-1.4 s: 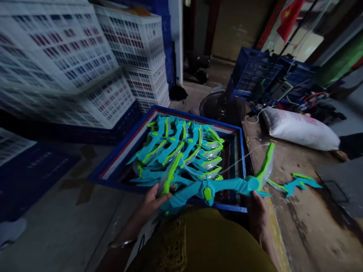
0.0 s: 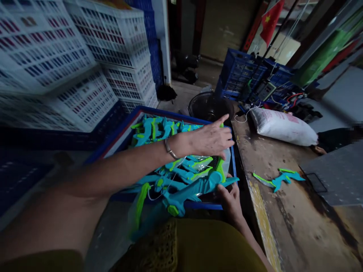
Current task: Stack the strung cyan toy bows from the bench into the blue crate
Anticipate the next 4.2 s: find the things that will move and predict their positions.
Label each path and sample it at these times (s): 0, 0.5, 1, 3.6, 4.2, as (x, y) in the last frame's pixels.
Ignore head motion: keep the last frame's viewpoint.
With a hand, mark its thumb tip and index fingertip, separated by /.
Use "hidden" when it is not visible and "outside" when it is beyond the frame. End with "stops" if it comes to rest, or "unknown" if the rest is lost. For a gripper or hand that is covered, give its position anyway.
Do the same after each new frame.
cyan and green toy bow: (174, 206) (194, 199) (192, 188) hidden hidden
cyan and green toy bow: (284, 178) (284, 178) (284, 178) (279, 135) (123, 184)
left hand: (224, 152)/(227, 147) (206, 202)/(204, 167) (204, 188)/(213, 168) (224, 164)/(220, 154) (142, 180)/(145, 177)
right hand: (218, 185)/(219, 175) (233, 184)/(231, 177) (248, 195)/(240, 187) (276, 170)/(278, 165) (221, 179)/(224, 169)

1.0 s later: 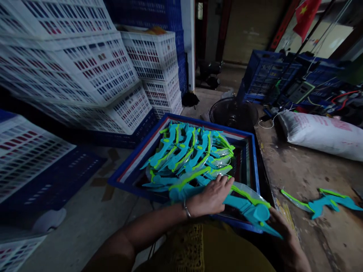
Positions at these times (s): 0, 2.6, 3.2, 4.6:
cyan and green toy bow: (329, 201) (326, 146) (149, 189) (159, 206)
left hand: (222, 201)/(233, 180) (247, 180)/(242, 167) (165, 188)/(168, 183) (134, 208)/(143, 202)
right hand: (276, 218)/(265, 205) (317, 192)/(320, 186) (242, 196)/(246, 185) (207, 194)/(211, 184)

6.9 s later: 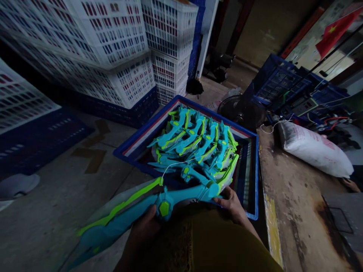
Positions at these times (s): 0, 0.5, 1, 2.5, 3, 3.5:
cyan and green toy bow: (164, 206) (170, 207) (172, 207) (197, 206) (199, 199) (252, 163)
left hand: (154, 204)/(162, 202) (162, 203)/(163, 196) unknown
right hand: (215, 201)/(213, 187) (220, 209)/(218, 186) (214, 186)/(216, 165) (199, 214)/(198, 168) (199, 213)/(196, 173) (246, 166)/(254, 156)

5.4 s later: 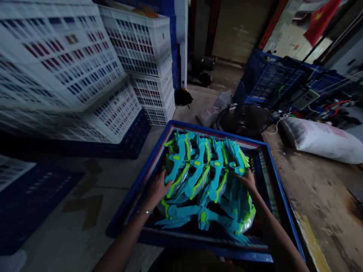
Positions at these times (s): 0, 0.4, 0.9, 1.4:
cyan and green toy bow: hidden (225, 170) (239, 168) (237, 167)
left hand: (170, 179)/(164, 170) (168, 179)/(166, 173) (167, 179)/(165, 173) (191, 188)/(193, 180)

